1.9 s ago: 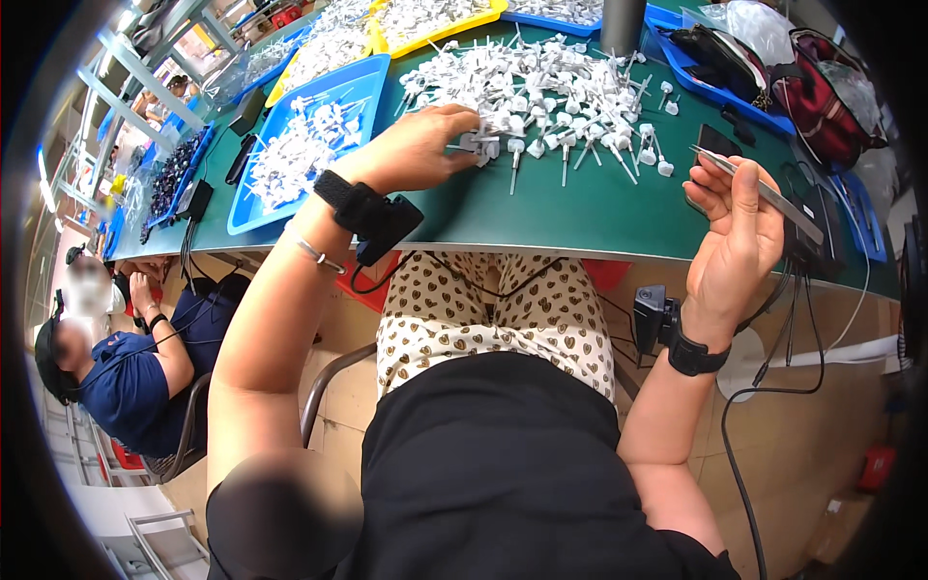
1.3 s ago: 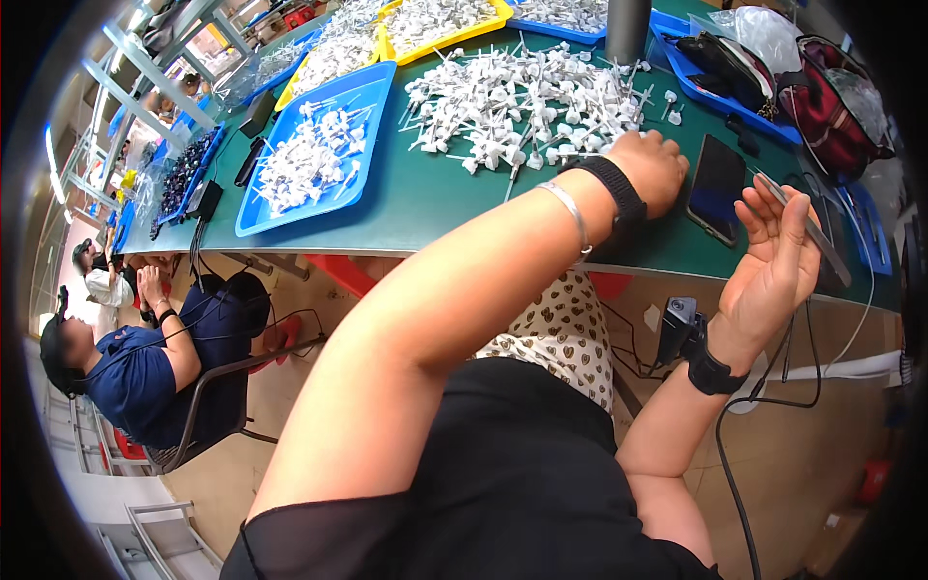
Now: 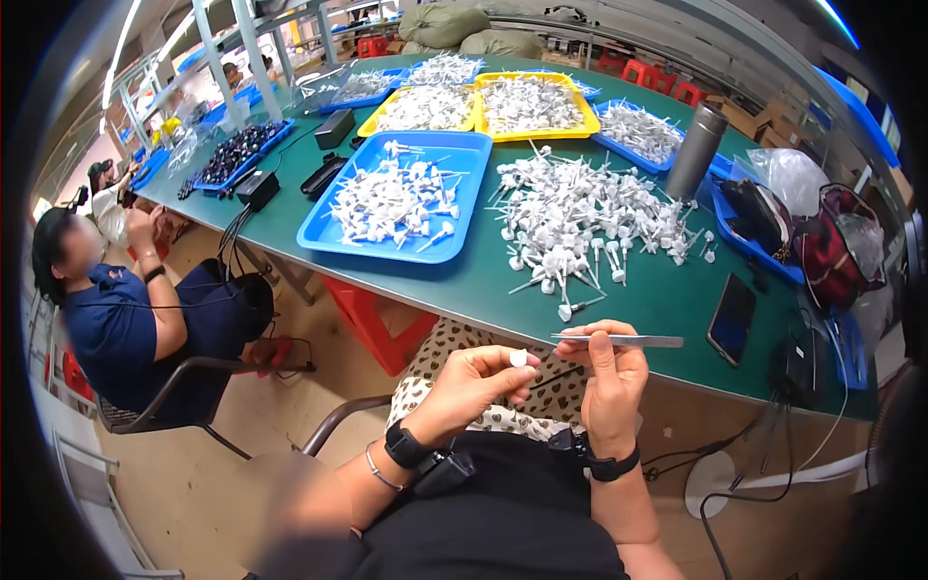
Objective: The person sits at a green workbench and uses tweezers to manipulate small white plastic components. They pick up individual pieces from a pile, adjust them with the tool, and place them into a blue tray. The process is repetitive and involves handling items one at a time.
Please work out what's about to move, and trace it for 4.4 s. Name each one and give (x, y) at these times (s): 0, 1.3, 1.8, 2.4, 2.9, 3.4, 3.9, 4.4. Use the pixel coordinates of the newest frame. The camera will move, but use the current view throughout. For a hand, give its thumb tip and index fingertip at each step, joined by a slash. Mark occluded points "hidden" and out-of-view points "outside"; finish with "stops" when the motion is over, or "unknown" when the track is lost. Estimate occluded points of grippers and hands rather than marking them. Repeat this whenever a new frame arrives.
metal tweezers: (621, 341) (643, 338) (655, 329) (660, 331) (641, 334) (573, 372) (559, 376) (556, 373)
white plastic pump part: (519, 358) (465, 339) (456, 337) (459, 374) (455, 374) (494, 367) (486, 378) (483, 378)
left hand: (527, 369)/(534, 361) (466, 343)/(478, 349) (452, 355)/(463, 355) (450, 382)/(463, 375) (451, 388)/(462, 384) (500, 386)/(510, 378) (493, 389)/(499, 377) (492, 389)/(499, 378)
right hand: (600, 334)/(590, 328) (627, 330)/(617, 321) (650, 329)/(643, 320) (666, 337)/(655, 322) (638, 337)/(635, 328) (538, 373)/(541, 353) (517, 375)/(516, 365) (517, 371)/(514, 364)

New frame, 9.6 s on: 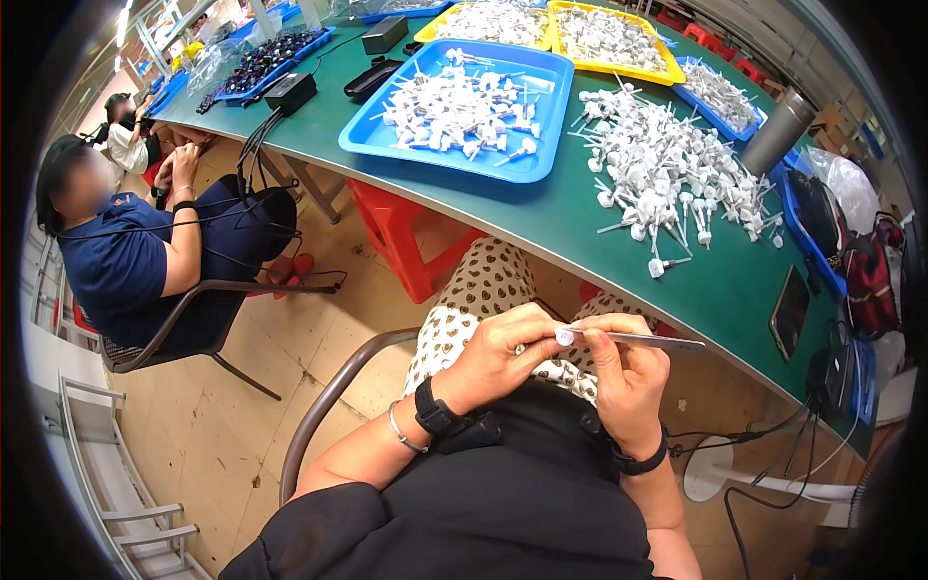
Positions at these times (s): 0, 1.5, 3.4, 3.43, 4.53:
metal tweezers: (639, 341) (792, 336) (653, 334) stops
white plastic pump part: (658, 267) (658, 267) (573, 318) stops
left hand: (560, 346)/(568, 332) (602, 210)/(632, 200) (570, 332)/(578, 317) stops
right hand: (588, 332)/(586, 326) (782, 322)/(770, 306) (606, 323)/(607, 312) stops

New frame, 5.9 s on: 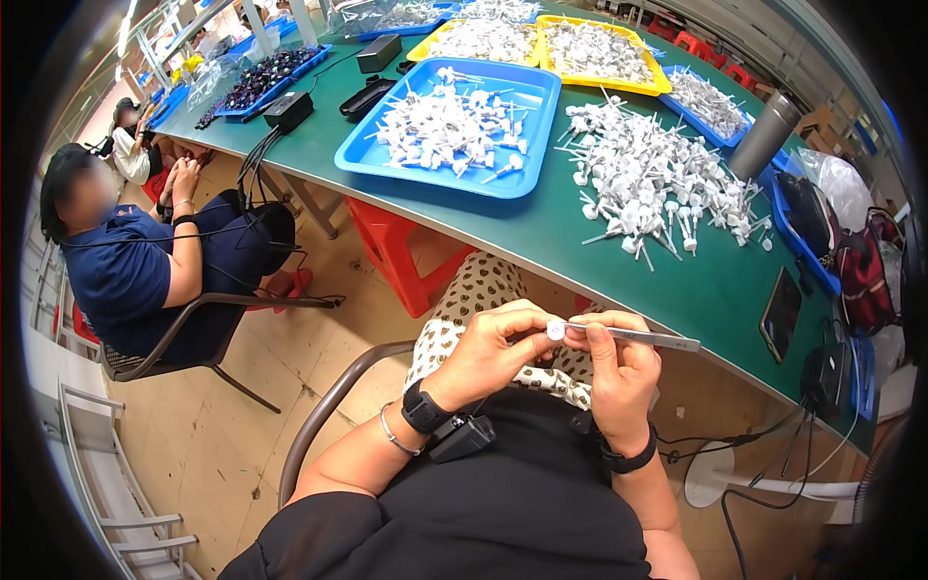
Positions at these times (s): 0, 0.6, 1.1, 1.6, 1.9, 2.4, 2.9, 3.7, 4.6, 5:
metal tweezers: (634, 336) (632, 334) (627, 338) (626, 337) (623, 339) (624, 339) (624, 337) (609, 349) (620, 340) (624, 339)
right hand: (590, 326)/(587, 319) (591, 326)/(585, 323) (584, 328)/(581, 319) (583, 331)/(580, 325) (579, 332)/(577, 328) (580, 330)/(577, 328) (581, 329)/(579, 325) (565, 338)/(566, 331) (578, 332)/(575, 325) (583, 329)/(578, 325)

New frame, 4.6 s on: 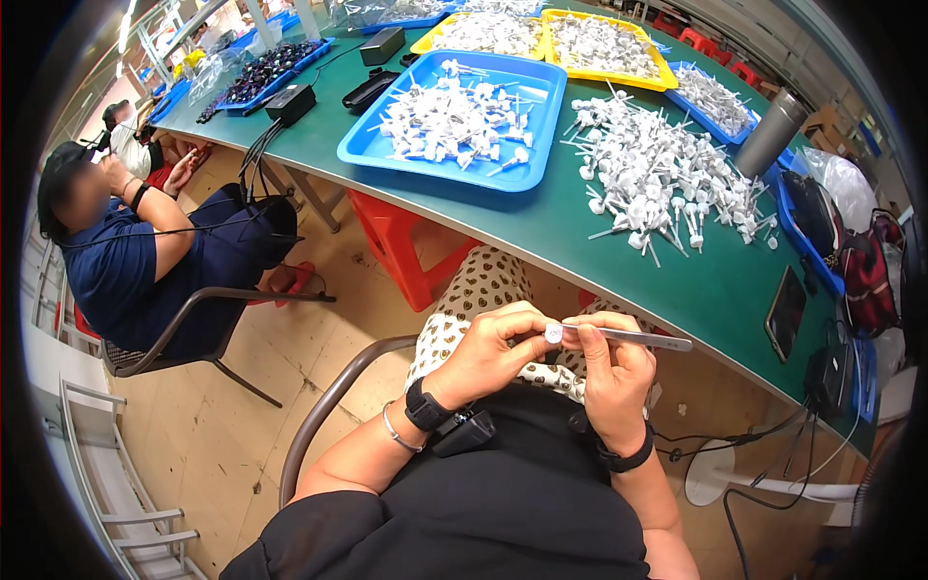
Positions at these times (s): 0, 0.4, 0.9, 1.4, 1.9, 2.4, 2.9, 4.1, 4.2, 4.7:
metal tweezers: (626, 336) (630, 335) (626, 335) (677, 331) (739, 322) (735, 324) (673, 338) (647, 341) stops
white plastic pump part: (554, 335) (554, 332) (552, 337) (548, 299) hidden hidden hidden hidden hidden hidden
white plastic pump part: (596, 204) (596, 204) (596, 204) (596, 204) (596, 204) (589, 182) (580, 314) (566, 331) stops
right hand: (584, 328)/(581, 321) (589, 325)/(584, 321) (582, 327)/(577, 328) (638, 320)/(636, 312) (719, 309)/(712, 299) (711, 311)/(706, 299) (638, 327)/(634, 311) (600, 328)/(601, 321) stops

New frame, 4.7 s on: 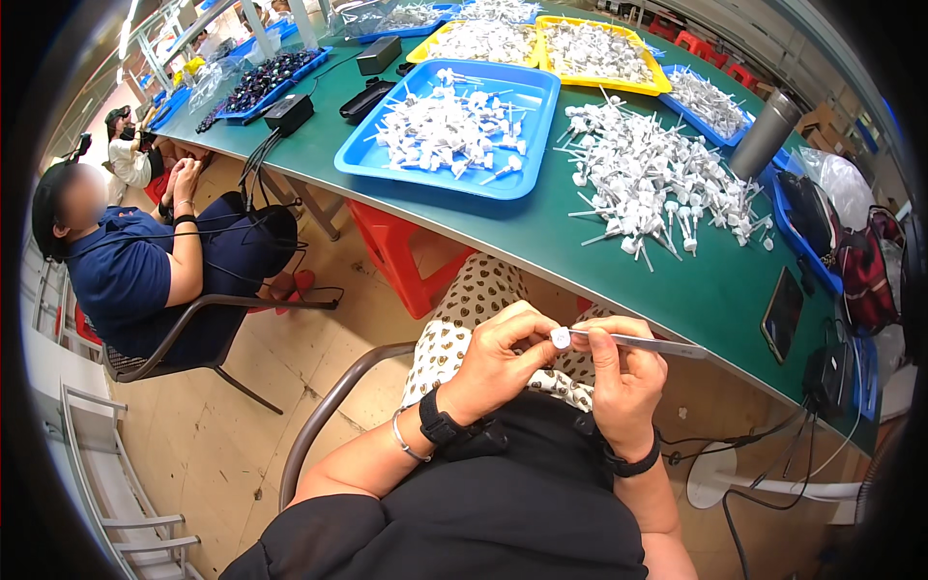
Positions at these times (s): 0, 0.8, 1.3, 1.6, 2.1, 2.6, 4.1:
metal tweezers: (638, 342) (637, 342) (635, 343) (622, 352) (625, 343) (628, 339) (756, 328)
left hand: (564, 343)/(561, 337) (560, 344)/(556, 340) (560, 345)/(560, 340) (561, 347)/(560, 343) (552, 343)/(551, 337) (557, 344)/(553, 338) (536, 166)/(545, 129)
right hand: (592, 332)/(591, 328) (589, 334)/(588, 326) (584, 334)/(584, 331) (573, 339)/(576, 336) (577, 335)/(577, 327) (583, 330)/(581, 325) (742, 314)/(732, 302)

